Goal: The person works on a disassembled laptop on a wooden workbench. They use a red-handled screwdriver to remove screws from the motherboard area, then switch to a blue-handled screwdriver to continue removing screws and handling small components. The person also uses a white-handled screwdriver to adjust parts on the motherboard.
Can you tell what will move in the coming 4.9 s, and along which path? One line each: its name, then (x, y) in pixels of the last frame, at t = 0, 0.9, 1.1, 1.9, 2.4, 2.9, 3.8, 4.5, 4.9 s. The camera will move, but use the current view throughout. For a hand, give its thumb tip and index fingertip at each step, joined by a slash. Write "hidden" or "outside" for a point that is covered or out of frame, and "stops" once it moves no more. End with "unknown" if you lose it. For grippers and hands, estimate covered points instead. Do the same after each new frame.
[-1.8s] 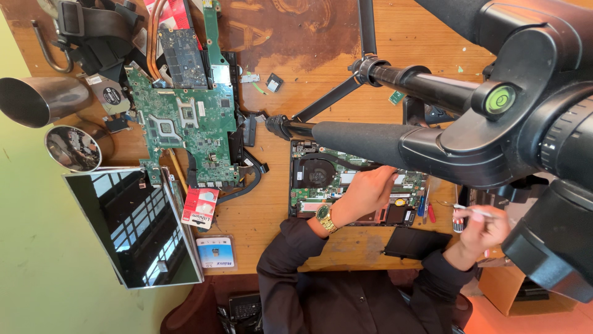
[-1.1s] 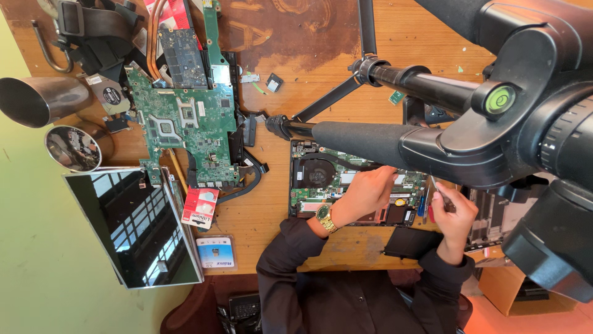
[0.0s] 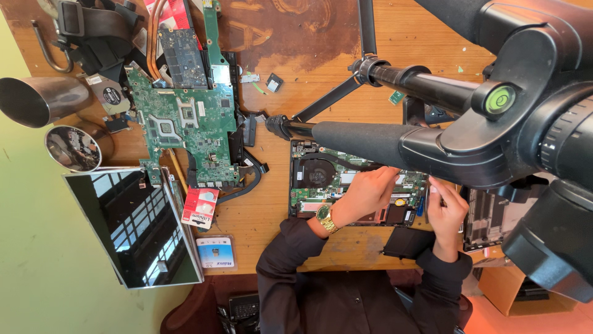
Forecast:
thin metal hand tool: (438, 194) (452, 191) (452, 191) (453, 190) (452, 190) (451, 190) (441, 208) (428, 207) (427, 206)
left hand: (394, 179)/(397, 170) (400, 191)/(399, 187) (401, 192)/(404, 189) (415, 198)/(414, 185) (416, 184)/(423, 173) (422, 183)/(424, 173) (423, 191)/(422, 178) (413, 183)/(425, 170) (412, 184)/(425, 172)
right hand: (434, 186)/(433, 177) (442, 186)/(441, 182) (442, 185)/(440, 181) (442, 186)/(444, 177) (442, 186)/(443, 179) (448, 190)/(446, 180) (421, 206)/(431, 200) (415, 203)/(426, 198) (416, 203)/(426, 198)

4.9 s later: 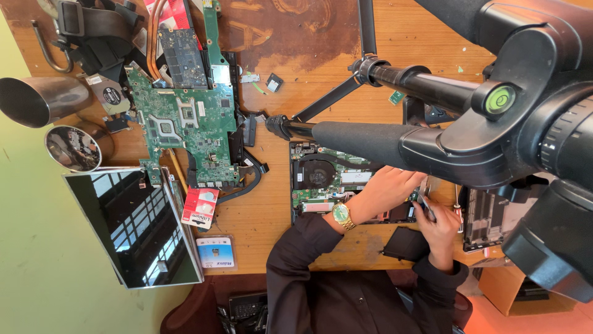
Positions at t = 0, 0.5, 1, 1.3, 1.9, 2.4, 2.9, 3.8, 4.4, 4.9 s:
thin metal hand tool: (426, 206) (455, 205) (436, 201) (437, 201) (435, 198) (435, 200) (435, 198) (448, 203) (458, 200) (475, 216)
left hand: (412, 184)/(424, 172) (416, 188)/(428, 173) (420, 190)/(427, 175) (422, 192)/(426, 176) (416, 188)/(424, 175) (416, 187)/(424, 176) (416, 188)/(424, 176) (415, 186)/(426, 174) (417, 186)/(428, 174) (419, 255)/(431, 243)
right hand: (415, 203)/(425, 199) (441, 202)/(444, 199) (422, 200)/(428, 194) (421, 200)/(426, 194) (415, 202)/(427, 196) (420, 202)/(426, 195) (416, 204)/(425, 195) (430, 202)/(436, 196) (451, 201)/(454, 193) (463, 210)/(471, 205)

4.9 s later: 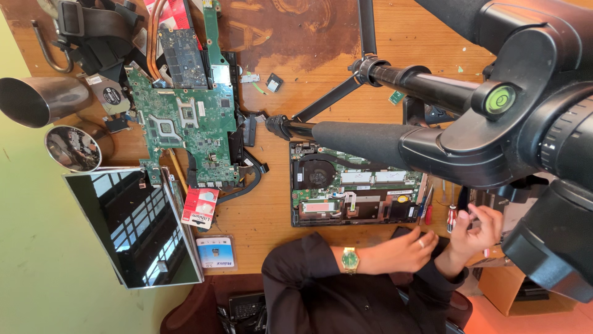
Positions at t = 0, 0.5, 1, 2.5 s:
black laptop battery: (412, 241) (420, 245) (401, 255) (379, 213)
left hand: (418, 255)/(430, 243) (407, 259)/(419, 241) (378, 259)/(389, 250) (352, 216)/(353, 199)
right hand: (462, 210)/(470, 205) (506, 262)/(510, 241) (416, 264)/(414, 247) (403, 208)/(409, 199)

